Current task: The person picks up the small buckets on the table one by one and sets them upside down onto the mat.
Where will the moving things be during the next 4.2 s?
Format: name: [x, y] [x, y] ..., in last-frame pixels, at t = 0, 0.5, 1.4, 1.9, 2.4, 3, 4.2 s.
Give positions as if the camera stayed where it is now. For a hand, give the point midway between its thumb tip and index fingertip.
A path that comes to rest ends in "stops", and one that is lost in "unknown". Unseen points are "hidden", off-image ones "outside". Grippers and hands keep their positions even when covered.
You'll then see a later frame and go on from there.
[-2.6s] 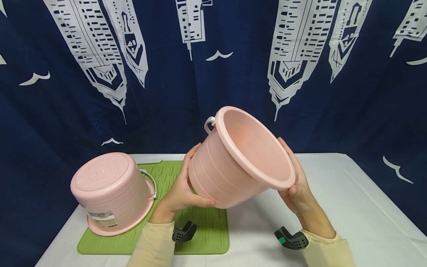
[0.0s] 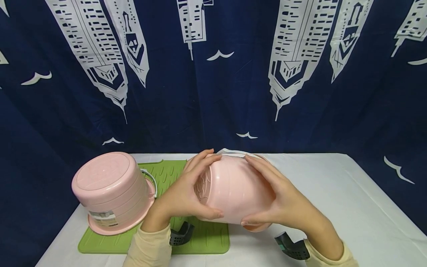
small pink bucket with white handle: [236, 190] [236, 190] [234, 189] [234, 187] [233, 183] [236, 178] [240, 190]
left hand: [226, 185] [229, 187] [231, 189] [229, 184] [213, 171] [210, 171] [224, 182]
right hand: [249, 188] [248, 190] [243, 192] [243, 189] [252, 181] [256, 178] [266, 186]

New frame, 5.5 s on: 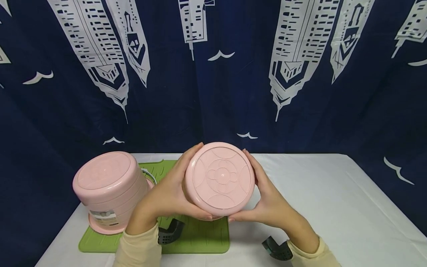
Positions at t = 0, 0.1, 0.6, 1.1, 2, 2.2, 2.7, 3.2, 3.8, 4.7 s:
small pink bucket with white handle: [220, 181] [216, 182] [195, 185] [189, 187] stops
left hand: [211, 178] [207, 177] [190, 172] [178, 170] [179, 167] [179, 167] [187, 164] [203, 137] [200, 123] [193, 131]
right hand: [243, 185] [242, 184] [245, 184] [246, 182] [254, 175] [255, 175] [252, 171] [251, 142] [252, 132] [252, 130]

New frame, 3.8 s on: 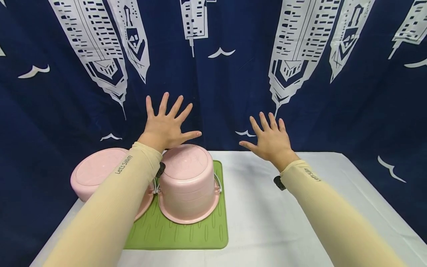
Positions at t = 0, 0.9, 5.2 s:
small pink bucket with white handle: [187, 184] [187, 184] [283, 166]
left hand: [200, 120] [193, 128] [150, 154]
right hand: [251, 130] [252, 129] [280, 176]

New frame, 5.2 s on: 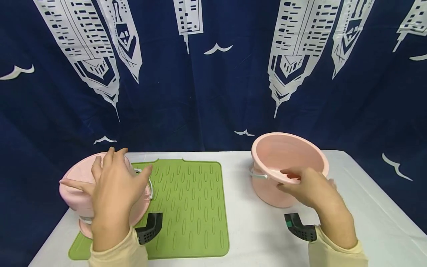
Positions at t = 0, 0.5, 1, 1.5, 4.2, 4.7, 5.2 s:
small pink bucket with white handle: [286, 168] [278, 164] [274, 163] stops
pink bucket with label and white handle: [103, 195] [104, 195] [119, 185] [144, 178] hidden [361, 188] [358, 181]
left hand: [144, 158] [128, 162] [124, 154] [137, 143] [122, 200] [150, 206] unknown
right hand: [282, 178] [267, 170] [257, 169] unknown

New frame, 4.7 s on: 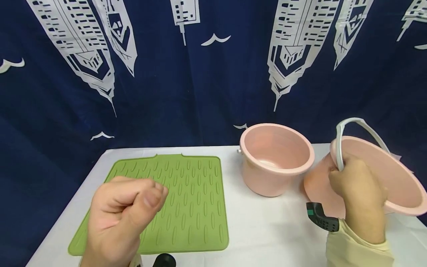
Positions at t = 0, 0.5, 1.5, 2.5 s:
pink bucket with label and white handle: [362, 182] [359, 175] [358, 168] [356, 165]
right hand: [340, 167] [322, 150] [336, 155] [329, 154]

